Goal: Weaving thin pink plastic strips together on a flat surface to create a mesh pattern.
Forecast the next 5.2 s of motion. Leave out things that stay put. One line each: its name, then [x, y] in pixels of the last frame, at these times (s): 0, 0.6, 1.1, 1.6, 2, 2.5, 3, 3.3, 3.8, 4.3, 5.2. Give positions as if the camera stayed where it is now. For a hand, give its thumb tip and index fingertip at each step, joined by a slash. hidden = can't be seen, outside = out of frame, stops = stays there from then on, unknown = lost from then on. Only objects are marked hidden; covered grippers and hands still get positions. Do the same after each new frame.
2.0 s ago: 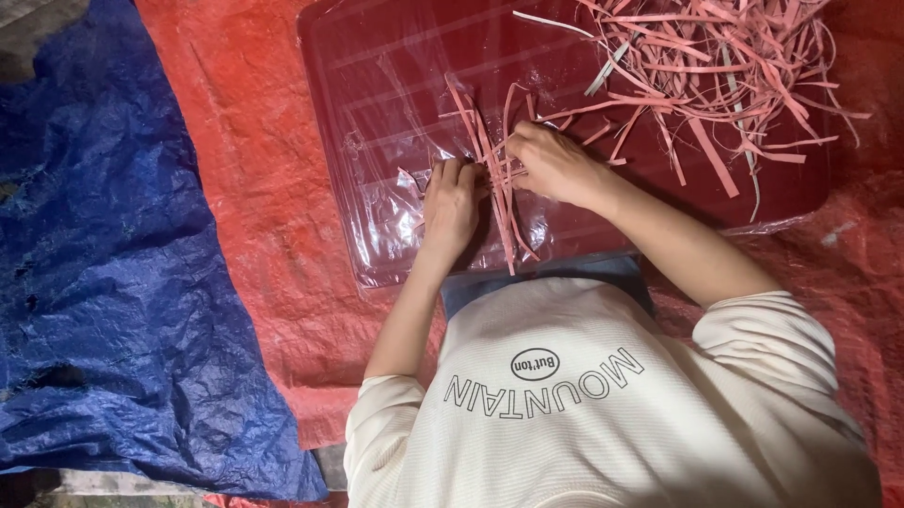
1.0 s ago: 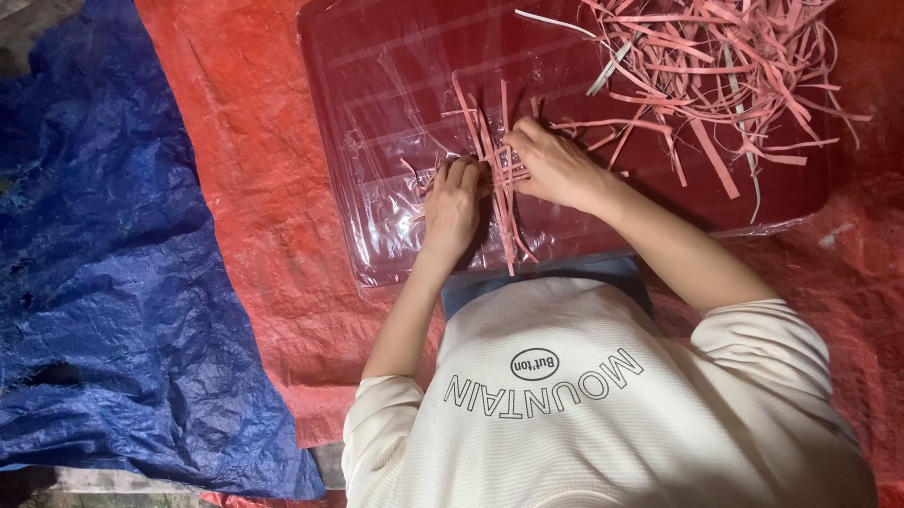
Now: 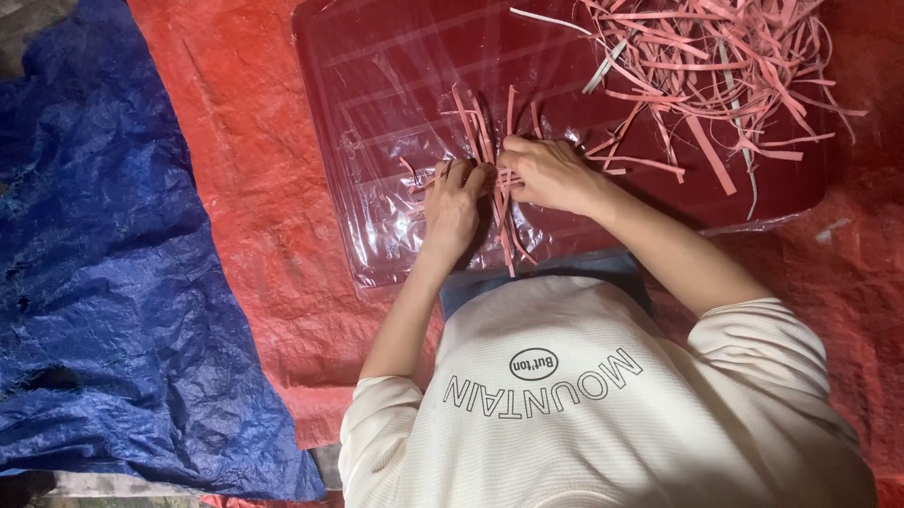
left hand: [480, 186]/[484, 173] [486, 187]/[486, 171] [488, 190]/[490, 174] [492, 195]/[490, 176] [489, 198]/[486, 177] [488, 199]/[485, 189] [487, 194]/[485, 190] [487, 192]/[485, 188] [488, 197]/[485, 190] [486, 201]/[485, 194] [497, 203]/[492, 187]
right hand: [519, 189]/[515, 173] [518, 187]/[511, 174] [508, 191]/[505, 177] [509, 193]/[514, 185] [514, 197]/[509, 184] [516, 195]/[509, 185] [512, 194]/[509, 185] [516, 200]/[512, 186] [513, 191]/[524, 187] [507, 190]/[520, 191] [506, 197]/[509, 187]

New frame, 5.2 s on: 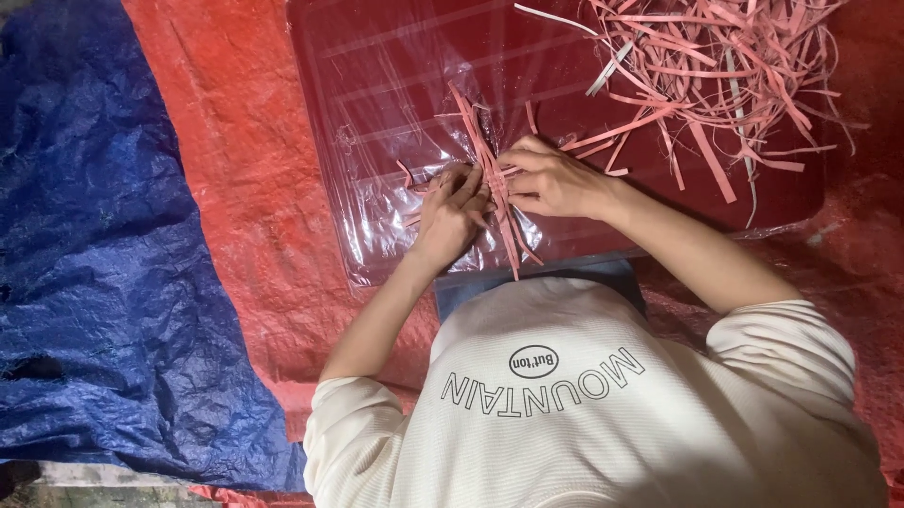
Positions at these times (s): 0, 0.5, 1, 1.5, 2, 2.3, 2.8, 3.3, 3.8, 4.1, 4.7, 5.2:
left hand: [497, 206]/[491, 189] [497, 203]/[490, 186] [498, 206]/[492, 188] [509, 212]/[496, 183] [514, 215]/[495, 191] [507, 204]/[492, 175] [508, 210]/[492, 182] [489, 200]/[491, 187] [485, 202]/[494, 186] [483, 198]/[492, 186] [488, 197]/[495, 184] [496, 197]/[496, 184]
right hand: [506, 200]/[509, 190] [506, 205]/[512, 189] [503, 204]/[507, 184] [509, 212]/[507, 183] [511, 209]/[498, 185] [514, 188]/[505, 181] [509, 188]/[515, 186] [510, 189]/[519, 190] [511, 185]/[519, 189] [512, 185]/[520, 189] [514, 182]/[523, 188] [511, 190]/[514, 189]

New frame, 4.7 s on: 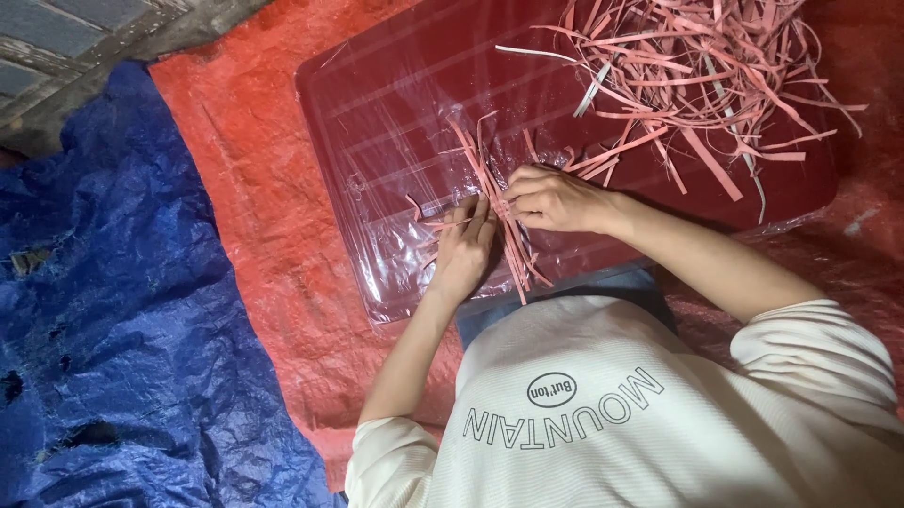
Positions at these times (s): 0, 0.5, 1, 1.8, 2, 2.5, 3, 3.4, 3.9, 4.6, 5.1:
left hand: [491, 226]/[495, 212] [499, 225]/[497, 212] [498, 226]/[492, 216] [496, 228]/[492, 217] [496, 232]/[488, 223] [498, 230]/[492, 220] [501, 227]/[496, 216] [507, 229]/[504, 197] [506, 233]/[496, 200] [508, 236]/[500, 204] [494, 239]/[499, 200]
right hand: [512, 209]/[522, 213] [511, 216]/[515, 215] [510, 223]/[514, 216] [510, 220]/[511, 215] [508, 221]/[510, 215] [509, 221]/[510, 216] [508, 225]/[513, 219] [511, 223]/[516, 214] [511, 222]/[512, 213] [512, 213]/[495, 190] outside

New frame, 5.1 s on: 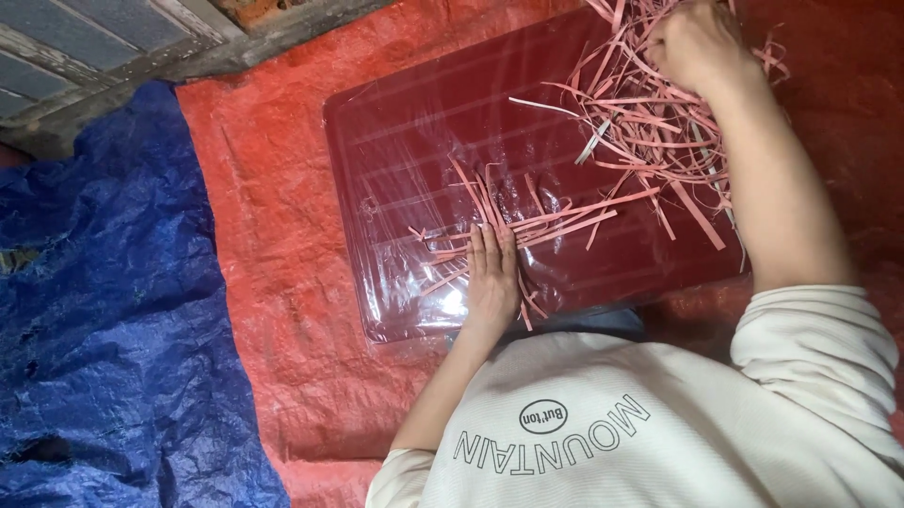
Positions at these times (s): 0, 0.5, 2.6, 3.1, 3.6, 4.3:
right hand: [657, 42]/[651, 45] [633, 43]/[603, 35] unknown

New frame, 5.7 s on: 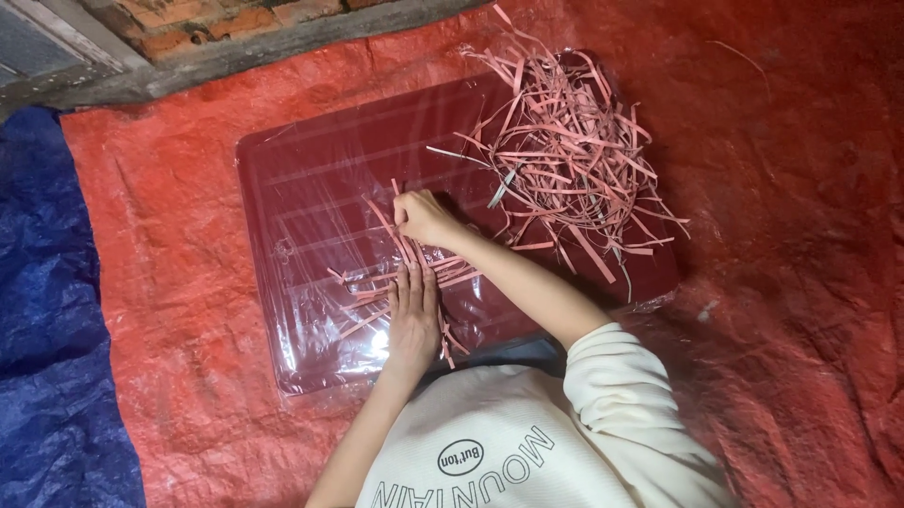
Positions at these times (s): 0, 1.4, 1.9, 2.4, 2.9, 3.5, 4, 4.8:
single pink plastic strip: [431, 237] [454, 248] [449, 249] [443, 244] [436, 248] stops
right hand: [405, 224]/[399, 227] [406, 233]/[402, 239] [403, 227]/[399, 239] [400, 229]/[396, 231] [396, 245]/[394, 253] [419, 249]/[399, 244] [422, 255]/[402, 246] [440, 251]/[434, 255]

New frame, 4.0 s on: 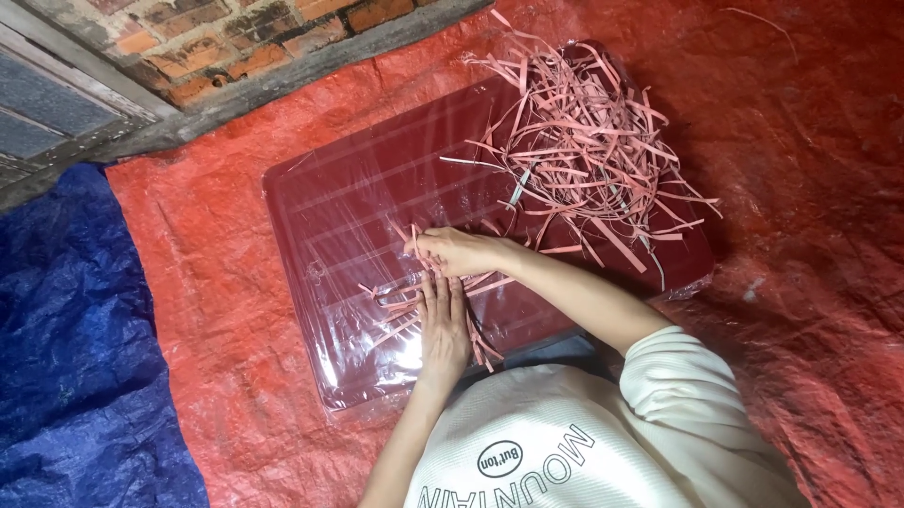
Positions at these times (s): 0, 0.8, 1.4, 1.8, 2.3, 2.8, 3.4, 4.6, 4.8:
left hand: [460, 316]/[456, 281] [460, 316]/[457, 282] [458, 311]/[459, 283] [462, 307]/[459, 282] [463, 306]/[462, 285] [462, 307]/[460, 284] [469, 316]/[449, 284] [441, 307]/[432, 290] [443, 309]/[433, 296]
right hand: [444, 265]/[423, 258] [463, 258]/[457, 263] [463, 254]/[460, 262] [462, 255]/[459, 263] [461, 271]/[461, 273] [481, 308]/[461, 276] [477, 305]/[455, 274] [462, 302]/[439, 271] [460, 302]/[448, 276]

